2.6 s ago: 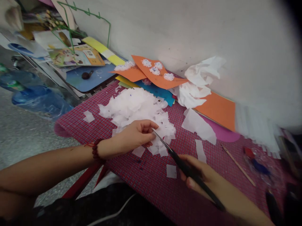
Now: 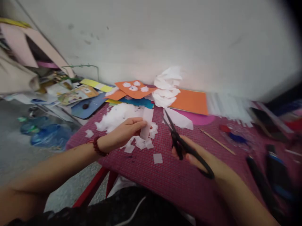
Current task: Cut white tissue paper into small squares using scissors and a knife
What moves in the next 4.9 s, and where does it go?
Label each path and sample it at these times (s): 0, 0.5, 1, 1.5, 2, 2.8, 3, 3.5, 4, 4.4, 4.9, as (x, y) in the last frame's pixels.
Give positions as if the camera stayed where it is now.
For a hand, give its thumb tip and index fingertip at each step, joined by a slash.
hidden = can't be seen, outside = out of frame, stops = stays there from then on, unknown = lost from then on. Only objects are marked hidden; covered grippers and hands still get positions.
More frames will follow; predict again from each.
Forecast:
black-handled scissors: (178, 139) (143, 143) (145, 139) (148, 138) (147, 140) (145, 142) (145, 141) (146, 138) (147, 141) (145, 140) (148, 142)
narrow white tissue strip: (147, 123) (121, 136) (125, 135) (124, 125) (126, 126) (128, 129) (129, 130) (129, 130) (127, 127) (130, 129) (131, 131)
left hand: (149, 123)/(149, 132) (123, 137)/(123, 142) (128, 134)/(126, 139) (124, 125)/(122, 128) (126, 126)/(123, 130) (130, 127)/(127, 132) (131, 128)/(127, 133) (130, 130)/(126, 134) (126, 128)/(124, 130) (132, 129)/(127, 132) (133, 129)/(129, 132)
right hand: (184, 154)/(172, 137) (143, 155)/(142, 150) (145, 147)/(147, 148) (148, 150)/(152, 152) (148, 151)/(144, 145) (140, 151)/(142, 142) (139, 151)/(141, 143) (143, 145)/(143, 143) (148, 150)/(146, 147) (144, 149)/(145, 150) (144, 148)/(146, 145)

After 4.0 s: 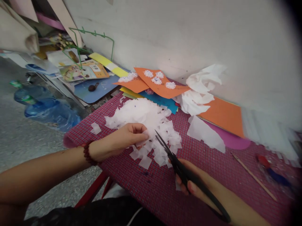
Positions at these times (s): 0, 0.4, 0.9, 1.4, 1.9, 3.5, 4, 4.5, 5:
black-handled scissors: (176, 163) (174, 162) (175, 164) (179, 163) (174, 160) (246, 164) (264, 170) (284, 175) (258, 164)
narrow white tissue strip: (149, 136) (152, 139) (153, 141) (150, 133) (154, 135) hidden hidden hidden hidden
white tissue sheet: (205, 133) (205, 133) (205, 133) (205, 133) (205, 133) (205, 133) (205, 133) (205, 133) (213, 132)
left hand: (151, 139)/(146, 140) (157, 140)/(150, 144) (160, 142)/(153, 145) (151, 136)/(146, 136) (157, 137)/(152, 140) (252, 197)/(232, 190) unknown
right hand: (186, 186)/(169, 166) (179, 184)/(169, 172) (177, 179)/(168, 163) (188, 184)/(171, 164) (179, 177)/(172, 174) (254, 179)/(231, 166) (270, 185)/(249, 178) (285, 188)/(260, 175) (258, 176)/(250, 161)

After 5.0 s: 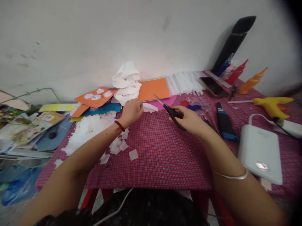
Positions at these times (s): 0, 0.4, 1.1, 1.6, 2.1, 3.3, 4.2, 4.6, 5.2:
black-handled scissors: (169, 110) (165, 116) hidden hidden (165, 117) stops
white tissue sheet: (147, 107) (136, 112) (162, 120) (164, 120) (138, 146) (145, 157) (146, 158) (144, 155) (155, 170)
left hand: (141, 107)/(141, 109) (129, 109)/(127, 108) (137, 152)/(139, 143) (111, 131)/(114, 132) (132, 162)/(137, 144) (135, 176)/(142, 170) (137, 181)/(144, 170) (130, 171)/(134, 170) (137, 167)/(143, 162)
right hand: (169, 118)/(168, 111) (170, 124)/(168, 115) (164, 118)/(165, 113) (165, 120)/(164, 118) (146, 159)/(144, 164) (164, 155)/(150, 141) (155, 143)/(151, 134) (158, 159)/(157, 142) (166, 174)/(161, 173)

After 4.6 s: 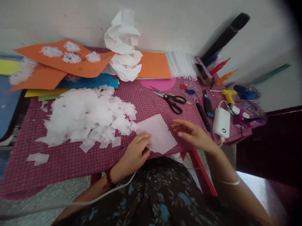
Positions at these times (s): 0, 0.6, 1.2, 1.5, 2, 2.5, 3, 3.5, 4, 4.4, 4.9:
white tissue sheet: (156, 133) (174, 143) (165, 133) (164, 135) (165, 136) (164, 133) (162, 132) (162, 132) (161, 132) (163, 131) (162, 128)
left hand: (147, 147)/(152, 146) (158, 143)/(163, 139) (150, 143)/(155, 140) (151, 144)/(155, 135) (149, 143)/(154, 141) (147, 136)/(146, 124) (145, 133)/(146, 123) (166, 151)/(163, 131) (164, 150)/(166, 135) (169, 151)/(170, 133) (168, 150)/(172, 137)
right hand: (177, 135)/(172, 121) (184, 144)/(183, 144) (182, 140)/(175, 138) (181, 137)/(175, 136) (182, 138)/(178, 138) (176, 132)/(176, 118) (173, 130)/(173, 120) (176, 132)/(173, 122) (179, 134)/(174, 124) (176, 134)/(172, 124) (209, 107)/(210, 101)

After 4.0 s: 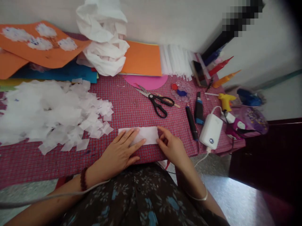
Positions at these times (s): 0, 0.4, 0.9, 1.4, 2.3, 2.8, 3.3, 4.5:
blue and black utility knife: (199, 109) (199, 109) (199, 107) (200, 102) (177, 151) (178, 156) (175, 155) (168, 166)
left hand: (139, 156)/(144, 140) (142, 159)/(147, 139) (143, 157)/(150, 142) (141, 150)/(143, 147) (137, 147)/(136, 146) (150, 142)/(149, 142) (148, 140)/(145, 142) (149, 144)/(151, 140)
right hand: (159, 140)/(156, 128) (156, 140)/(153, 128) (197, 112)/(201, 105) (199, 110)/(205, 101) (179, 163)/(177, 152) (181, 167)/(178, 154) (181, 168)/(178, 154) (171, 176)/(169, 163)

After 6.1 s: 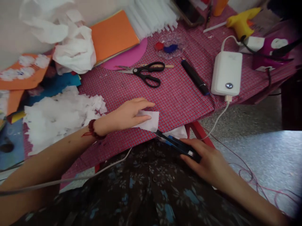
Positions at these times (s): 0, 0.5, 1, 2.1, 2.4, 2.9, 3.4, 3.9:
white tissue sheet: (143, 121) (145, 121) (144, 125) (147, 124) (146, 124) (146, 124) (147, 124) (149, 123)
blue and black utility knife: (179, 145) (182, 142) (196, 133) (195, 121) (193, 120) (190, 118) (186, 117) (182, 118)
left hand: (150, 119)/(155, 110) (147, 119)/(145, 120) (154, 115)/(155, 118) (159, 114)/(158, 118) (160, 113)/(157, 118) (160, 112)/(156, 118) (160, 111)/(158, 117) (160, 107)/(160, 112)
right hand: (184, 154)/(178, 142) (188, 151)/(183, 140) (201, 141)/(196, 130) (202, 125)/(196, 115) (200, 123)/(193, 114) (197, 122)/(189, 112) (191, 120)/(182, 111) (186, 121)/(176, 112)

